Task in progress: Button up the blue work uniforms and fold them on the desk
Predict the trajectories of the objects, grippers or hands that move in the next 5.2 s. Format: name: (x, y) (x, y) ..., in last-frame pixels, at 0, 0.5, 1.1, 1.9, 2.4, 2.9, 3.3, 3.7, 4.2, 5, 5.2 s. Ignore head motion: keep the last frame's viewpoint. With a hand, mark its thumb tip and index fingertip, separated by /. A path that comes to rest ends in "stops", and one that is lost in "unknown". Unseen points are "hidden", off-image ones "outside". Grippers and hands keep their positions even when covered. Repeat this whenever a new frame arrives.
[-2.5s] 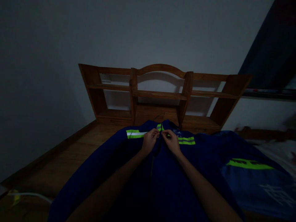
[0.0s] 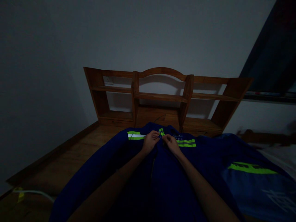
blue work jacket with reflective stripes: (154, 172) (153, 168) (152, 161) (147, 172) (150, 178) (151, 174) stops
left hand: (161, 139)/(159, 135) (144, 130)/(139, 125) (112, 110)/(115, 108) (150, 160)/(149, 154) (155, 159)/(151, 159) unknown
right hand: (163, 137)/(162, 139) (181, 135)/(183, 132) (198, 118)/(199, 118) (157, 158)/(154, 159) (160, 163)/(157, 167) (161, 153)/(157, 152) (158, 156)/(153, 156) (158, 156)/(156, 155) (157, 158)/(156, 157) stops

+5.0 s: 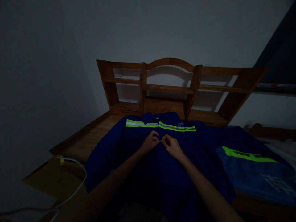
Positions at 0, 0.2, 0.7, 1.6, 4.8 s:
blue work jacket with reflective stripes: (156, 154) (157, 154) (157, 155) (156, 157) (157, 137)
left hand: (159, 142)/(159, 136) (160, 143)/(160, 136) (161, 143)/(161, 137) (134, 135)/(128, 129) unknown
right hand: (163, 141)/(162, 142) (163, 141)/(162, 142) (165, 141)/(163, 142) (166, 136)/(166, 143) (185, 116)/(187, 110)

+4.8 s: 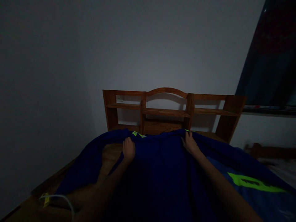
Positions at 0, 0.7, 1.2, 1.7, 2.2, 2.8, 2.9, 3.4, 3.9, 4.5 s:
blue work jacket with reflective stripes: (158, 165) (163, 182) (165, 175) (164, 176) (166, 174) (166, 178) stops
right hand: (185, 140)/(187, 134) (171, 175)/(167, 176) (171, 172)/(167, 173) (170, 172)/(166, 169) (172, 162)/(170, 161) (170, 169)/(171, 167) (170, 170)/(171, 167) (170, 166)/(170, 165) (171, 165)/(171, 165) (171, 167)/(170, 168)

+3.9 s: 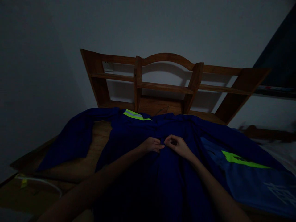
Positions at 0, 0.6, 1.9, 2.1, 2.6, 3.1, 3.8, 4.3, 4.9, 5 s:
left hand: (166, 146)/(161, 148) (163, 144)/(162, 143) (159, 149)/(158, 148) (159, 147)/(159, 145) (162, 145)/(160, 143) (162, 141)/(161, 142) (162, 142)/(160, 142) (162, 145)/(161, 143) (166, 145)/(162, 146) (166, 146)/(162, 146)

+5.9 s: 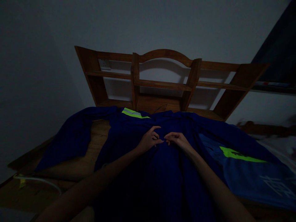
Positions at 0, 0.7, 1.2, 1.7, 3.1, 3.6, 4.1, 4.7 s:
blue work jacket with reflective stripes: (158, 151) (158, 151) (158, 152) (156, 159) (155, 164) (156, 158) (157, 158) (155, 167)
left hand: (164, 142)/(162, 131) (164, 142)/(162, 140) (162, 141)/(163, 142) (109, 143)/(105, 141) (146, 180)/(152, 168) (158, 183)/(159, 168) (159, 174)/(157, 173) (149, 199)/(150, 192)
right hand: (167, 137)/(165, 138) (170, 133)/(168, 135) (176, 131)/(173, 132) (202, 153)/(204, 155) (160, 214)/(152, 183) unknown

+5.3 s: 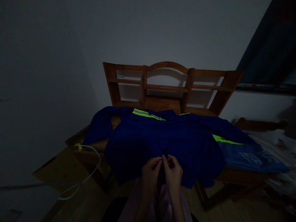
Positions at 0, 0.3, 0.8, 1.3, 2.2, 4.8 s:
blue work jacket with reflective stripes: (161, 141) (161, 141) (160, 141) (160, 141) (161, 141) (165, 133)
left hand: (161, 160)/(162, 159) (161, 162)/(162, 160) (161, 163)/(161, 161) (160, 163)/(162, 162) (160, 161)/(159, 161) (126, 113)/(124, 107)
right hand: (165, 157)/(167, 156) (169, 160)/(171, 160) (167, 165)/(165, 161) (167, 164)/(164, 163) (165, 164)/(164, 165) unknown

